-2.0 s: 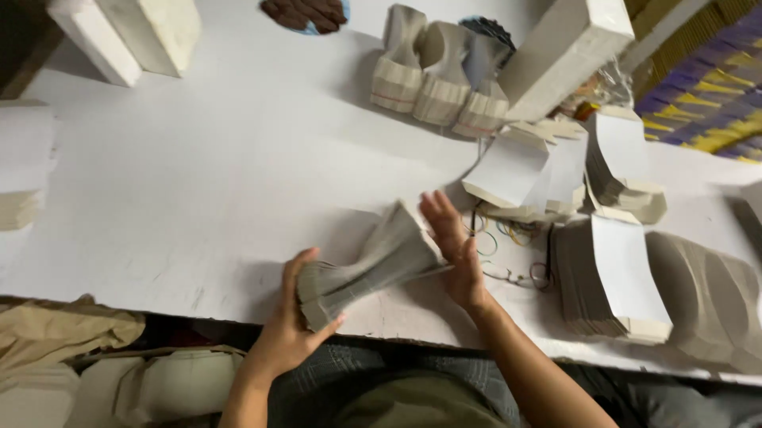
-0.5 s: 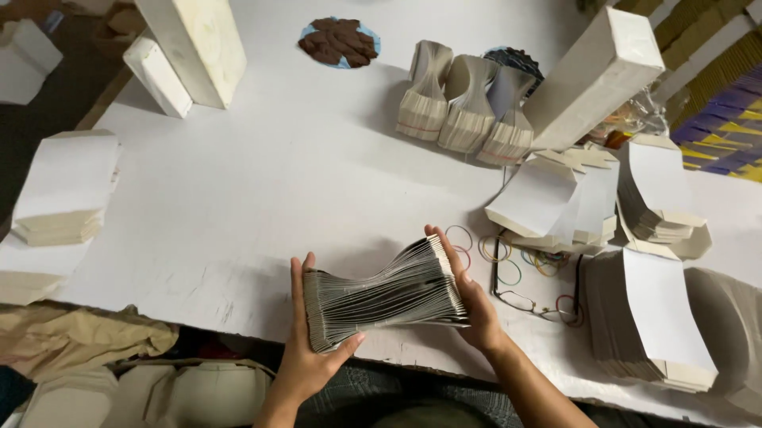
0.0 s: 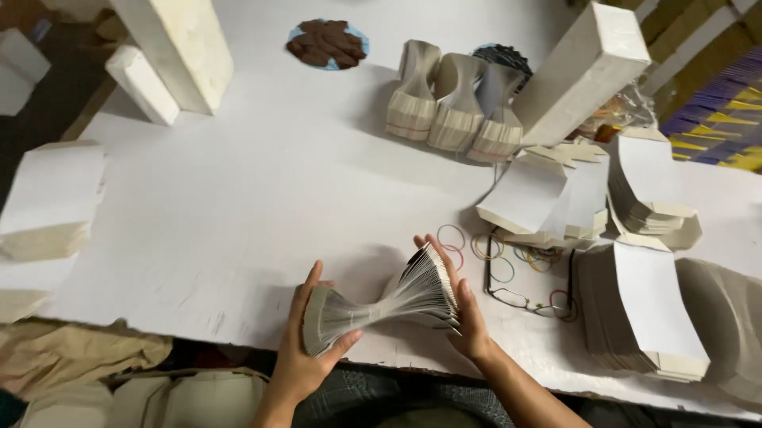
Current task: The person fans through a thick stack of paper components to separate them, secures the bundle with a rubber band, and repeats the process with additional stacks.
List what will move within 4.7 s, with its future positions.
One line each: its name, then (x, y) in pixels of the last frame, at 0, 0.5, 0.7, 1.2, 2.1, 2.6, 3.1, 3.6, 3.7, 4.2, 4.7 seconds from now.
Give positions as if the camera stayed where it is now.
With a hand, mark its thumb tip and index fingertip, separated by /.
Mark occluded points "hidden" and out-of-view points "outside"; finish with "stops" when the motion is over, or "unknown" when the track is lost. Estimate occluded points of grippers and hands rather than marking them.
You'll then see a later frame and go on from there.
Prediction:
red rubber band: (451, 257) (451, 257) (451, 262) (410, 264) (346, 277) (376, 277) (382, 286) (379, 281) (378, 280) (375, 275) (378, 284)
left hand: (361, 332)/(316, 265) (354, 330)/(323, 280) (355, 335)/(321, 278) (363, 341)/(301, 271) (357, 336)/(322, 288) (362, 337)/(326, 281) (359, 344)/(313, 258) (354, 342)/(299, 261) (351, 338)/(299, 261) (384, 329)/(359, 293) (379, 330)/(367, 302)
right hand: (463, 279)/(429, 238) (489, 253)/(493, 249) (460, 278)/(461, 270) (447, 261)/(445, 236) (433, 354)/(410, 276) (440, 339)/(428, 277) (423, 350)/(445, 252) (414, 363)/(436, 242) (417, 362)/(438, 240) (402, 331)/(416, 300) (399, 335)/(411, 316)

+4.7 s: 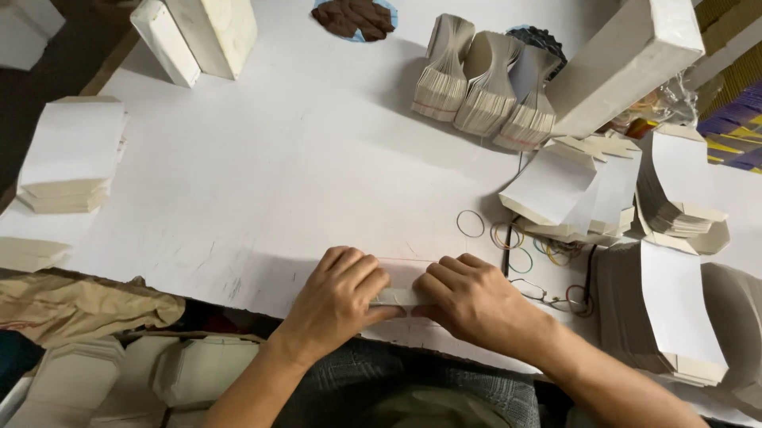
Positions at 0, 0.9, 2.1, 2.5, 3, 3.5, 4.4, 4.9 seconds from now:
stack of grey paper blanks: (400, 292) (409, 299) (377, 129) (410, 68) (391, 69) stops
banded bundle of grey paper blanks: (733, 323) (733, 323) (733, 323) (733, 323) (733, 323) (733, 323) (733, 323) (686, 185)
left hand: (395, 307)/(384, 278) (388, 316)/(339, 246) (326, 272)/(264, 232) (328, 268)/(313, 241) (319, 264)/(310, 246) (386, 267)/(387, 253) outside (554, 44)/outside
right hand: (417, 314)/(431, 295) (445, 316)/(460, 287) (383, 110)/(355, 59) (411, 40)/(409, 13) (421, 33)/outside outside outside (700, 158)/(690, 116)

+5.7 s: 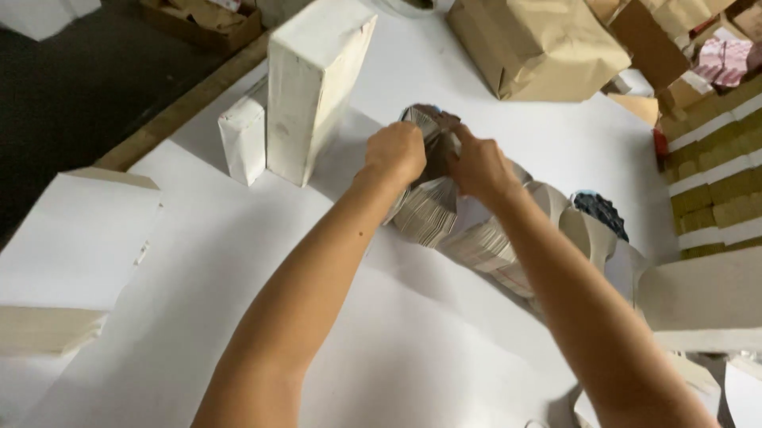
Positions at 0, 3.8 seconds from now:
left hand: (407, 145)/(409, 143) outside
right hand: (449, 151)/(454, 122) outside

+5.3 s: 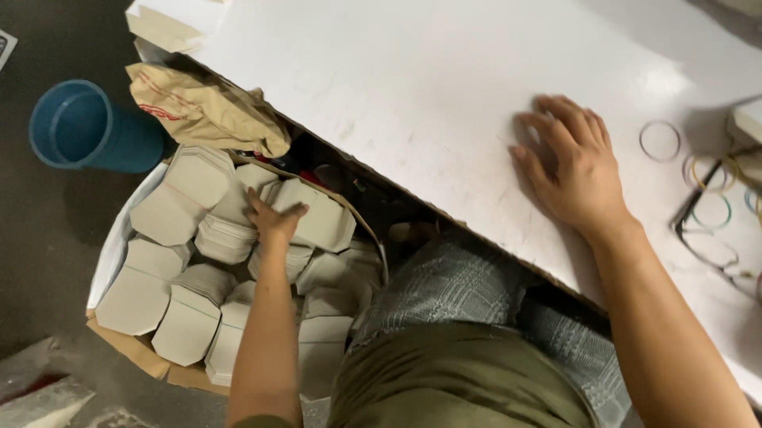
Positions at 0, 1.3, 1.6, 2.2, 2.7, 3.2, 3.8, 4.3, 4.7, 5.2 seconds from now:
thick stack of white-faced paper blanks: (312, 216) (524, 201) (656, 208) outside (557, 187) (582, 209) (729, 198) (734, 186) (620, 233) (730, 204)
green rubber band: hidden (562, 221) (672, 206) (585, 197) (507, 188) (561, 187) (630, 192) (657, 202) outside hidden
left hand: (304, 204)/(245, 187) (403, 220)/(400, 187) (562, 223)/(515, 67) (243, 123)/(240, 62) (445, 169)/(465, 34) (507, 208)/(553, 147) (621, 216)/(585, 203) (598, 206)/(568, 179) (517, 193)/(537, 193) (570, 191)/(578, 203)
right hand: (517, 151)/(526, 118) (613, 337)/(725, 192) (710, 277)/outside outside (549, 277)/(598, 246) (584, 252)/(632, 230) (627, 217)/(652, 205) (656, 225)/(671, 227) outside (748, 227)/(696, 175)

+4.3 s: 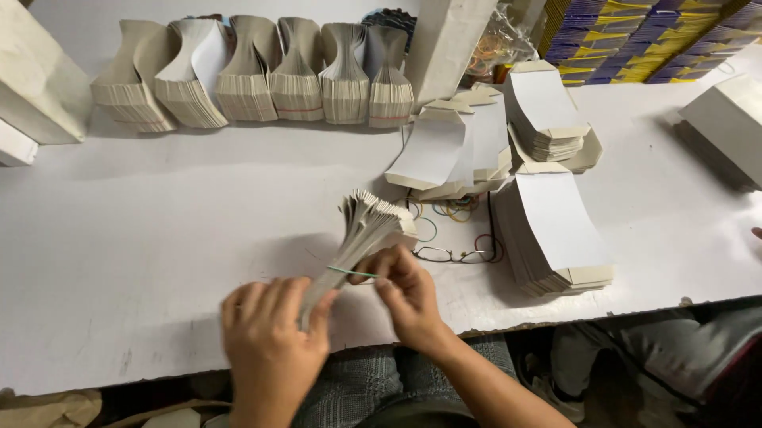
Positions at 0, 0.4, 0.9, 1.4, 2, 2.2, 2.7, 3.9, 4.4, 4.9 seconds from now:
thick stack of white-faced paper blanks: (345, 262) (325, 320) (336, 283) (316, 268) stops
green rubber band: (355, 272) (412, 214) hidden hidden hidden hidden hidden hidden hidden hidden
small bunch of white paper blanks: hidden hidden hidden hidden (276, 340) (289, 340) (238, 332) (255, 351) (245, 349) (394, 337)
left hand: (332, 295)/(304, 291) (288, 319)/(296, 311) (314, 295)/(315, 305) (278, 297)/(284, 275) (237, 349)/(288, 287) (264, 344)/(293, 302) (159, 319)/(242, 262) (243, 366)/(253, 290) (220, 362)/(271, 289) (409, 388)/(413, 320)
right hand: (366, 284)/(373, 281) (418, 218)/(420, 219) (409, 251)/(376, 235) (354, 330)/(358, 311) (261, 424)/(238, 312) (267, 384)/(272, 268) (334, 350)/(331, 307) outside (334, 365)/(339, 329) (376, 280)/(389, 245)

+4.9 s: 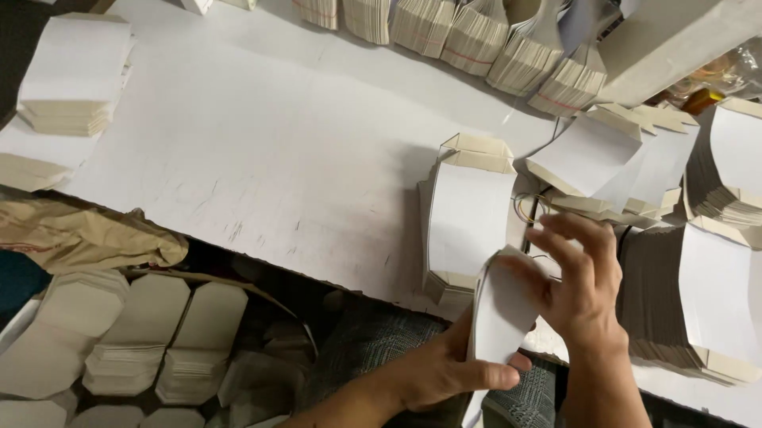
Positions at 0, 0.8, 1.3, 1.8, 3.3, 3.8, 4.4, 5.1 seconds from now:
small bunch of white paper blanks: (502, 319) (366, 258) (465, 309) (375, 271) (393, 276) (384, 280) (361, 232) (371, 263)
single white paper blank: hidden hidden hidden hidden hidden hidden (376, 304) (373, 322)
left hand: (518, 375)/(520, 312) (360, 255)/(386, 217) (477, 389)/(481, 306) (413, 320)/(395, 218) (388, 284)/(406, 224) (388, 282)/(396, 223) (346, 252)/(373, 215) (330, 271)/(394, 239)
right hand: (498, 257)/(541, 229) (466, 307)/(473, 286) (464, 273)/(524, 233) (412, 389)/(414, 370) (402, 375)/(417, 366) (403, 384)/(404, 367) (416, 392)/(438, 394) outside/(397, 419)

